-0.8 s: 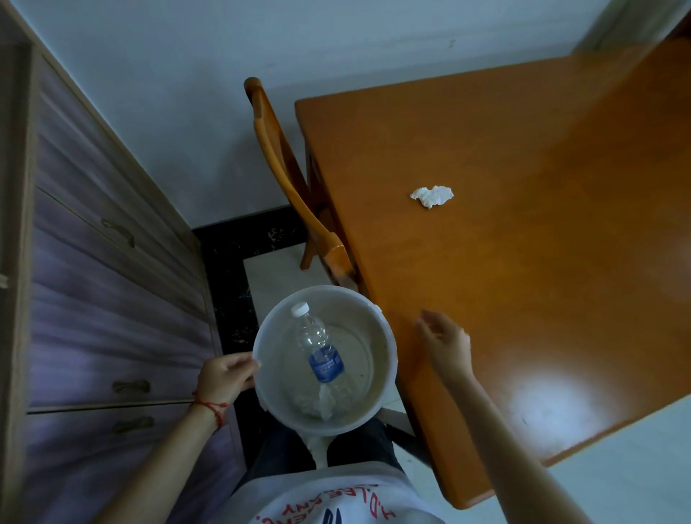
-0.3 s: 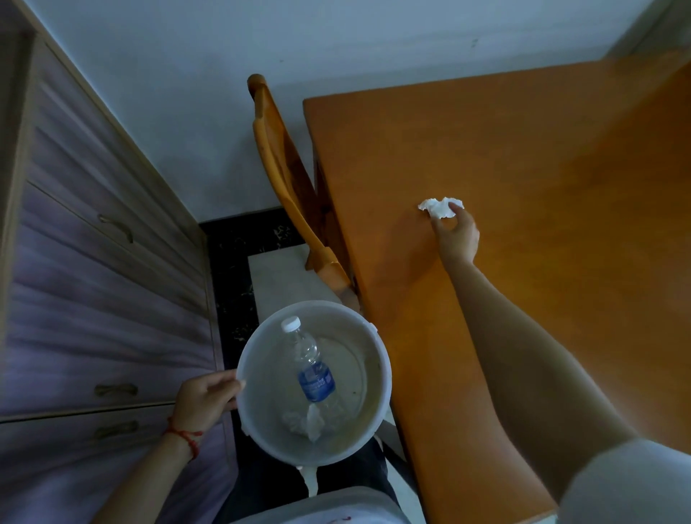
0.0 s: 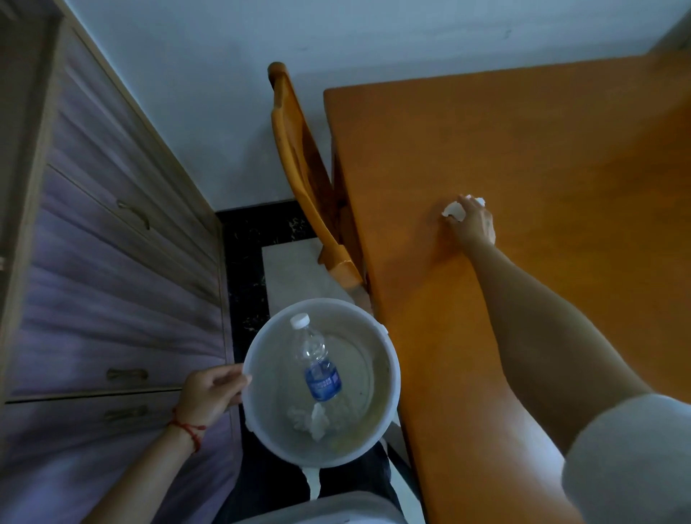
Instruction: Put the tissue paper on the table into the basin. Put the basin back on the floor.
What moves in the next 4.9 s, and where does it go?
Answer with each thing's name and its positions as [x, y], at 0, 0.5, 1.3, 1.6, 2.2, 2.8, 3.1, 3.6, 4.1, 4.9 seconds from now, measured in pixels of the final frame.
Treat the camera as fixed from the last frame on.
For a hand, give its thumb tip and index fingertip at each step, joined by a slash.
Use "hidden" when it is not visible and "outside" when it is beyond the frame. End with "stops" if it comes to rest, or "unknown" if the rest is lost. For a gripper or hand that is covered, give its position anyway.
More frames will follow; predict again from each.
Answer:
translucent plastic basin: [321, 382] [321, 381] [320, 382] [307, 399] [297, 473] outside outside outside outside outside
crumpled white tissue: [461, 208] [435, 243] [293, 419] hidden hidden hidden hidden hidden hidden hidden
left hand: [248, 377]/[252, 366] [250, 376]/[254, 364] [248, 381]/[251, 369] [236, 394]/[240, 382] [221, 463]/[224, 447] outside outside outside outside outside
right hand: [449, 215]/[459, 196] [440, 251]/[435, 241] [387, 364]/[406, 337] [381, 389]/[375, 382] [377, 464]/[375, 448] outside outside outside outside outside

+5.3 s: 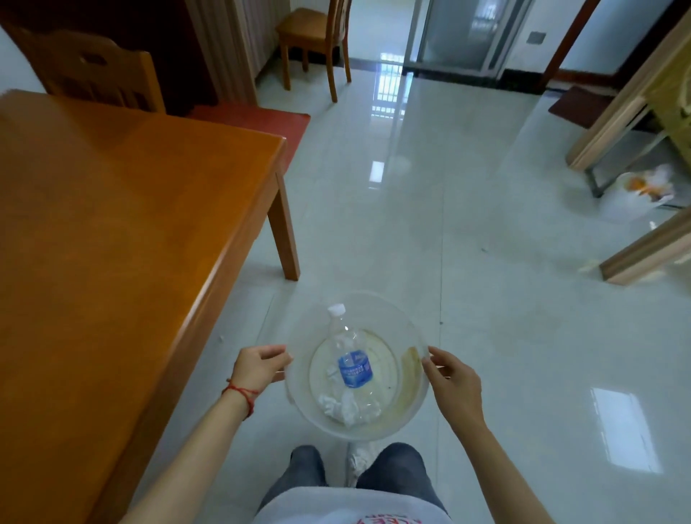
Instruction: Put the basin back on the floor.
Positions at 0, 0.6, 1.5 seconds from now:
translucent plastic basin: [356, 365] [343, 244] [335, 249]
left hand: [290, 358]/[283, 351] [297, 237]/[291, 238] [303, 251]/[298, 253]
right hand: [422, 354]/[422, 347] [390, 232]/[390, 232] [366, 238]/[366, 241]

